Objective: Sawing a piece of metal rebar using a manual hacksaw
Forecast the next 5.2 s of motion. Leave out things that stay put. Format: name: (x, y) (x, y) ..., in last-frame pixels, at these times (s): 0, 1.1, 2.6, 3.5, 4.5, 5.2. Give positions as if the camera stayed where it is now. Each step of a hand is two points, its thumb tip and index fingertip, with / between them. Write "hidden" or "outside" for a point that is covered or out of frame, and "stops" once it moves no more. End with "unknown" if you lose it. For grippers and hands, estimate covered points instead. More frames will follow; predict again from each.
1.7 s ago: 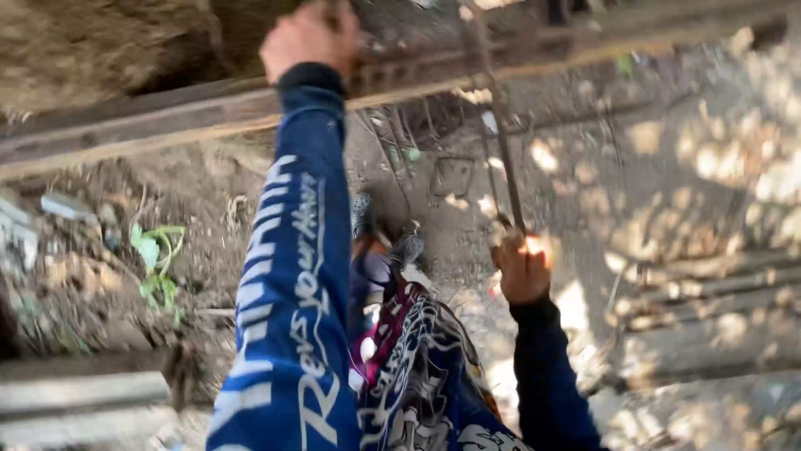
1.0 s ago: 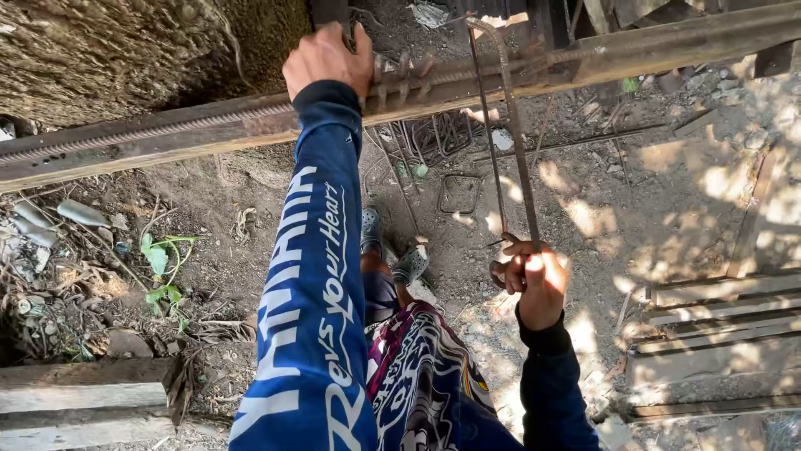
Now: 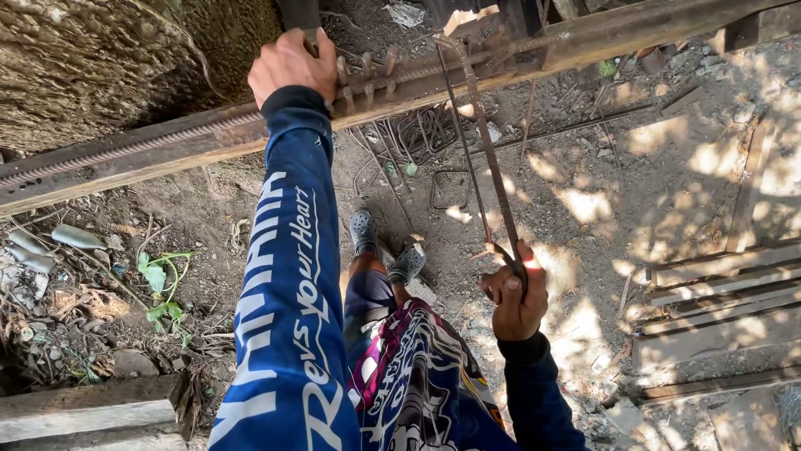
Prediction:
rusty metal hacksaw: (487, 160) (478, 159) (441, 31) (453, 56) (466, 105) (433, 28)
right hand: (515, 279)/(522, 247) (503, 271)/(510, 245) (460, 140)/(473, 99) (465, 161)/(482, 120) (489, 220)/(497, 182) (448, 134)/(446, 86)

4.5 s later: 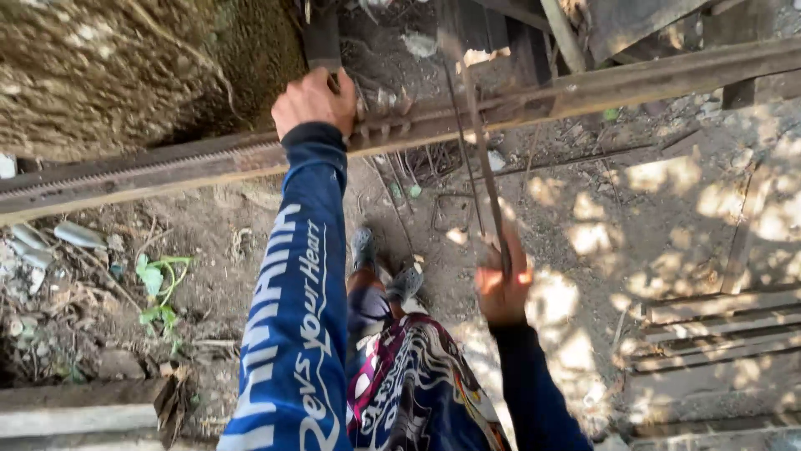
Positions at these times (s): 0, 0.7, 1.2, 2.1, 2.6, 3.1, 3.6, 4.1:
rusty metal hacksaw: (479, 150) (457, 86) (438, 94) (468, 145) (470, 65) (484, 176) (490, 195) (475, 91)
right hand: (495, 262)/(505, 224) (463, 181)/(465, 138) (444, 191)/(441, 150) (480, 262)/(487, 236) (485, 157)/(495, 119) (502, 278)/(509, 249) (503, 301)/(487, 291) (487, 180)/(498, 141)

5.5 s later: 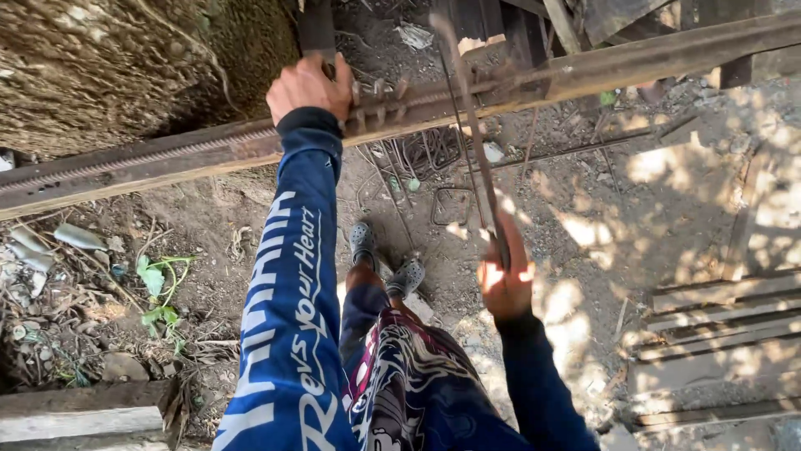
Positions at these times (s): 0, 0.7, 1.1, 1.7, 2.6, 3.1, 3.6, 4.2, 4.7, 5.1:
rusty metal hacksaw: (476, 140) (477, 167) (447, 41) (441, 23) (471, 155) (459, 69) (461, 45) (459, 57) (470, 153) (467, 140)
right hand: (501, 245)/(492, 207) (493, 271)/(498, 245) (458, 130)/(467, 87) (457, 94)/(463, 54) (489, 267)/(496, 238) (470, 169)/(481, 132) (473, 121)/(487, 87) (464, 131)/(481, 93) (482, 260)/(493, 238) (478, 253)/(492, 225)

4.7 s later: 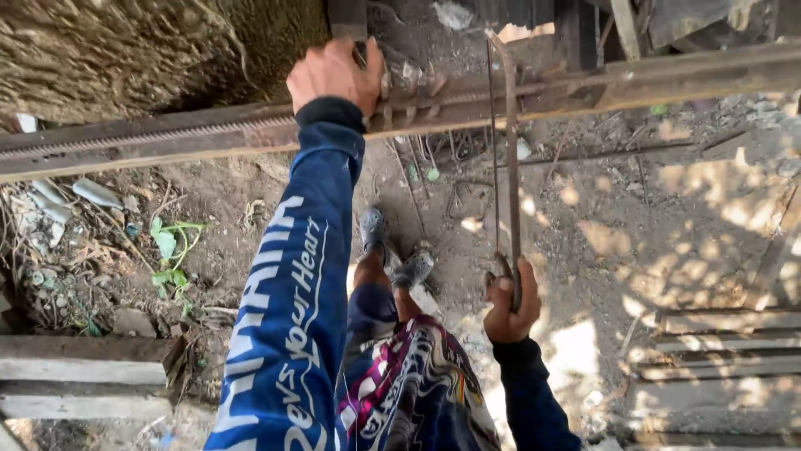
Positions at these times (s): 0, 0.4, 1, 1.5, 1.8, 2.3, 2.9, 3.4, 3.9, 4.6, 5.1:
rusty metal hacksaw: (508, 165) (506, 150) (518, 173) (515, 40) (516, 205) (509, 128) (511, 96) (505, 48) (504, 99) (505, 60) (514, 156)
right hand: (506, 283)/(521, 261) (502, 274)/(521, 246) (526, 290)/(540, 260) (505, 159)/(527, 117) (520, 319)/(537, 295) (521, 264)/(523, 217) (512, 221)/(535, 183) (507, 146)/(522, 106) (511, 221)/(529, 189) (509, 154)/(527, 112) (525, 272)/(541, 236)

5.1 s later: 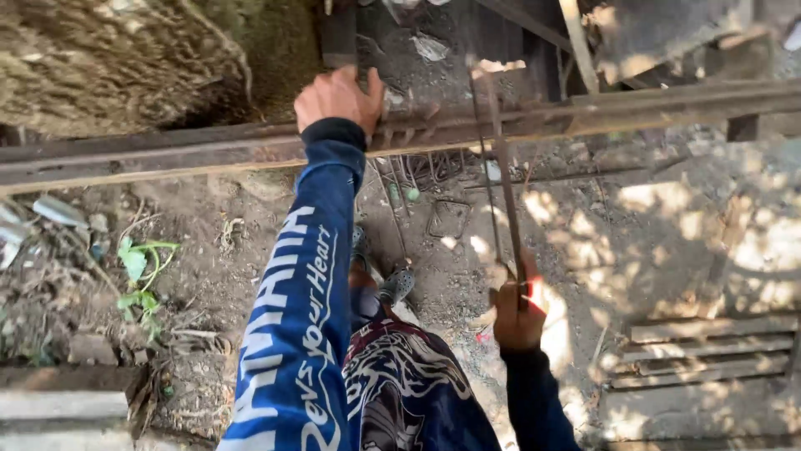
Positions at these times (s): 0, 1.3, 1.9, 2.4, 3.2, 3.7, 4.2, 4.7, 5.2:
rusty metal hacksaw: (499, 178) (498, 184) (500, 203) (497, 201) (506, 223) (498, 197) (494, 105) (497, 87) (494, 155)
right hand: (512, 281)/(525, 249) (510, 283)/(526, 254) (508, 307)/(523, 284) (494, 310)/(487, 319) (514, 324)/(510, 325) (508, 303)/(516, 274) (494, 195)/(512, 155) (499, 169)/(518, 132) (494, 267)/(504, 262)

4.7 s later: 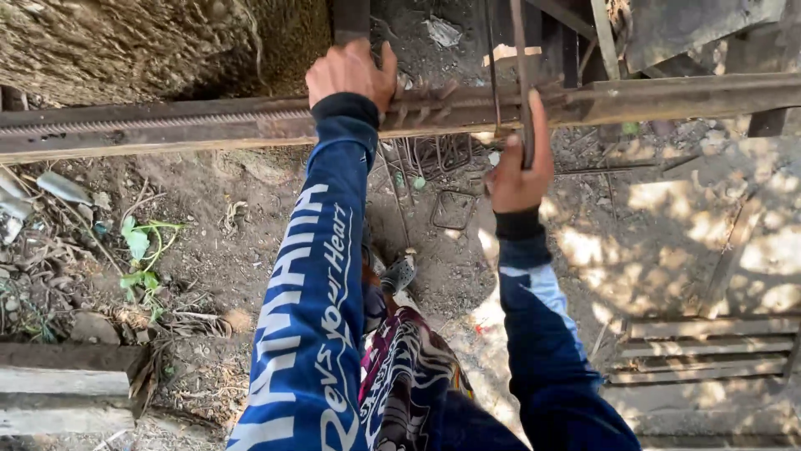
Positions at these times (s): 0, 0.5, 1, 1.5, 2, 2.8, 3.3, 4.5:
rusty metal hacksaw: (516, 53) (508, 128) (511, 188) (509, 122) (498, 44) (510, 132) (507, 36) (513, 68)
right hand: (514, 142)/(535, 104) (504, 245)/(514, 240) (509, 295)/(523, 274) (503, 236)/(522, 205) (501, 144)/(522, 104) (509, 273)/(531, 239) (508, 129)/(530, 89) (509, 169)/(532, 125)

